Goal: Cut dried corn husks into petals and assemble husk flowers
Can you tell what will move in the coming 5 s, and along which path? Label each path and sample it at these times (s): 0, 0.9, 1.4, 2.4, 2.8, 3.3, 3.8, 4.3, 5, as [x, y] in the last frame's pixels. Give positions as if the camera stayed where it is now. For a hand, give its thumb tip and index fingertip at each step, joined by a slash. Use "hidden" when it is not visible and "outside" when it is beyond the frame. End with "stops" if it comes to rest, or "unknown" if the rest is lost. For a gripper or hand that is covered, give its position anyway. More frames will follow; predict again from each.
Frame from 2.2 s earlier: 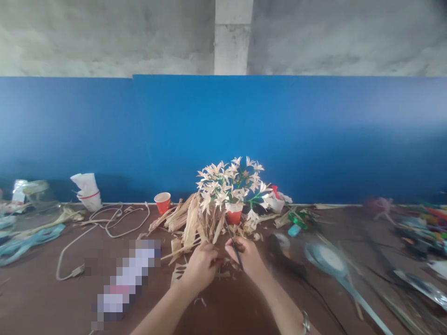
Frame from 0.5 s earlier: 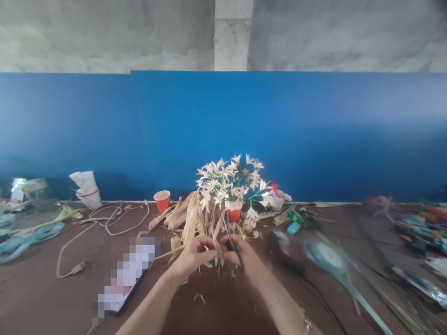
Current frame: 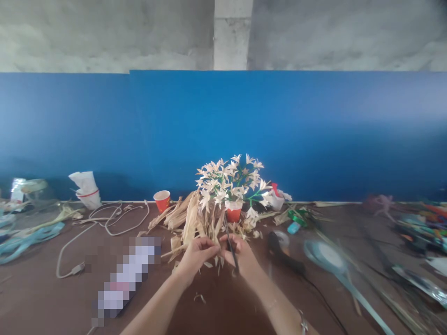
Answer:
black-handled scissors: [231, 247] [225, 254] [220, 256] [226, 254] [225, 253] [226, 254] [231, 244] [232, 247] [224, 258]
small strip of dried corn husk: [219, 246] [207, 239] [207, 236] [188, 229] [192, 236] [198, 233] [219, 243] [220, 244] [208, 227]
left hand: [220, 246]/[217, 252] [208, 234]/[205, 242] [208, 233]/[205, 242] [187, 228]/[187, 225] [190, 242]/[191, 243] [196, 233]/[198, 237] [213, 250]/[219, 255] [214, 251]/[219, 249] [205, 232]/[201, 240]
right hand: [219, 252]/[221, 243] [215, 256]/[215, 255] [211, 262]/[213, 266] [224, 261]/[218, 253] [220, 258]/[219, 253] [212, 258]/[216, 254] [219, 251]/[222, 240] [221, 251]/[223, 240] [214, 264]/[211, 254]

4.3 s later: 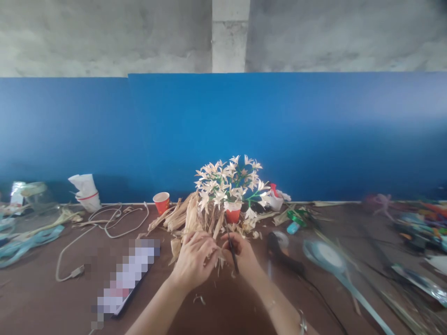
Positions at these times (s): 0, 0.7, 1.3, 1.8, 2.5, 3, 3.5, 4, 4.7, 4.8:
black-handled scissors: [231, 248] [223, 259] [219, 257] [221, 251] [226, 251] [229, 249] [218, 256] stops
small strip of dried corn husk: [219, 245] [208, 229] [204, 241] [211, 244] [217, 245] [217, 241] [201, 235] stops
left hand: [213, 252]/[219, 250] [205, 234]/[200, 241] [203, 238]/[197, 245] [206, 258]/[213, 247] [220, 248]/[215, 255] [218, 243]/[214, 252] [201, 230]/[197, 236] stops
right hand: [221, 252]/[223, 241] [214, 265]/[211, 255] [209, 262]/[210, 264] [220, 257]/[214, 246] [218, 254]/[218, 243] [216, 252]/[219, 244] [210, 264]/[210, 262] [208, 264]/[210, 268] stops

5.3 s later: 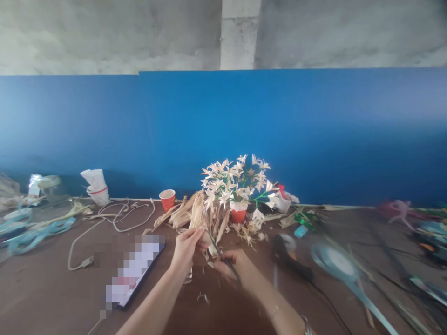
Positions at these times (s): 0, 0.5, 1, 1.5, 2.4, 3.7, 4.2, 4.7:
right hand: [214, 264]/[219, 273] [216, 268]/[220, 277] [219, 274]/[222, 281] [221, 275]/[223, 281] [219, 276]/[220, 281] [220, 275]/[223, 280] [219, 273]/[223, 277] [218, 271]/[221, 275]

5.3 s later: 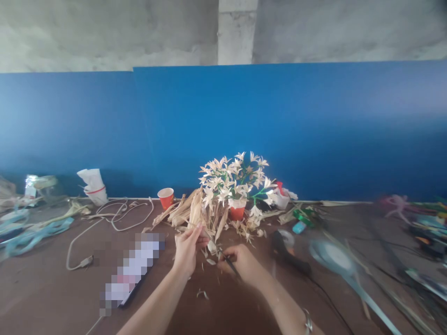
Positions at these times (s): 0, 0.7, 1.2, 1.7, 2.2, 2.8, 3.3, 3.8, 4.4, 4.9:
black-handled scissors: [225, 258] [224, 257] [223, 255] [227, 256] [227, 256] [244, 252] [244, 245] [241, 248] [236, 245] [234, 246]
small strip of dried corn husk: [204, 231] [205, 231] [199, 229] [204, 235] [208, 238] [207, 235] [194, 237] hidden hidden hidden
left hand: [204, 226]/[204, 228] [205, 226]/[203, 234] [201, 224]/[197, 236] [205, 228]/[200, 241] [210, 231]/[204, 244] [206, 230]/[201, 241] [193, 236]/[190, 242] [213, 251]/[222, 253] [212, 246]/[220, 246] [214, 245]/[216, 247]
right hand: [217, 266]/[221, 271] [216, 266]/[220, 270] [222, 271]/[223, 273] [227, 271]/[226, 274] [228, 272]/[227, 275] [236, 260]/[238, 254] [238, 253]/[244, 250] [238, 262]/[241, 253] [240, 258]/[237, 248] [241, 246]/[237, 250]

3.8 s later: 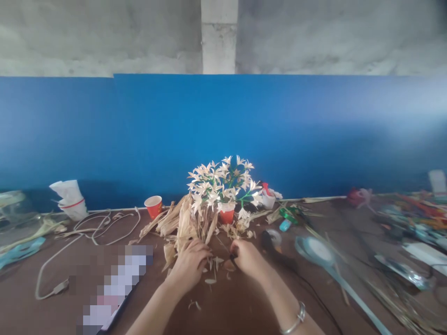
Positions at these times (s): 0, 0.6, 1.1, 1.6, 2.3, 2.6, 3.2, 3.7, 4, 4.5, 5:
small corn husk petal: hidden hidden hidden [207, 260] [214, 257] [215, 253] [213, 253] [213, 252] [220, 241] [219, 248] [217, 249]
left hand: [205, 258]/[214, 258] [203, 253]/[212, 252] [206, 252]/[207, 253] [203, 261]/[208, 266] [210, 259]/[215, 261] [211, 254]/[216, 255] [210, 255]/[213, 258] [210, 252]/[210, 259] [199, 246]/[201, 252] [211, 263]/[213, 263] [208, 260]/[216, 256]
right hand: [230, 266]/[233, 257] [232, 262]/[228, 252] [232, 250]/[229, 253] [229, 253]/[226, 254] [220, 258]/[218, 261] [218, 254]/[218, 261] [220, 254]/[218, 256] [220, 252]/[219, 258] [227, 244]/[224, 249] [227, 255]/[224, 255] [225, 254]/[223, 259]

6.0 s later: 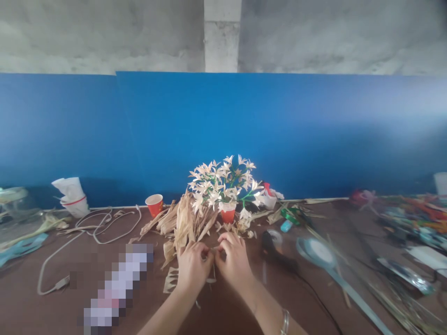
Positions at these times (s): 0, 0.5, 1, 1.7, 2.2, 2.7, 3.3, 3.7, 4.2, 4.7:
left hand: [208, 252]/[209, 259] [209, 263]/[209, 265] [206, 262]/[209, 267] [208, 256]/[211, 260] [210, 257]/[212, 261] [209, 253]/[209, 261] [195, 263]/[200, 263] [194, 263]/[200, 268] [202, 256]/[207, 259] [206, 256]/[209, 259]
right hand: [221, 251]/[219, 254] [225, 251]/[223, 256] [221, 261]/[215, 262] [222, 255]/[217, 254] [221, 255]/[217, 256] [219, 253]/[218, 256] [222, 250]/[220, 258] [223, 252]/[219, 255] [215, 259]/[211, 258] [217, 255]/[215, 256]

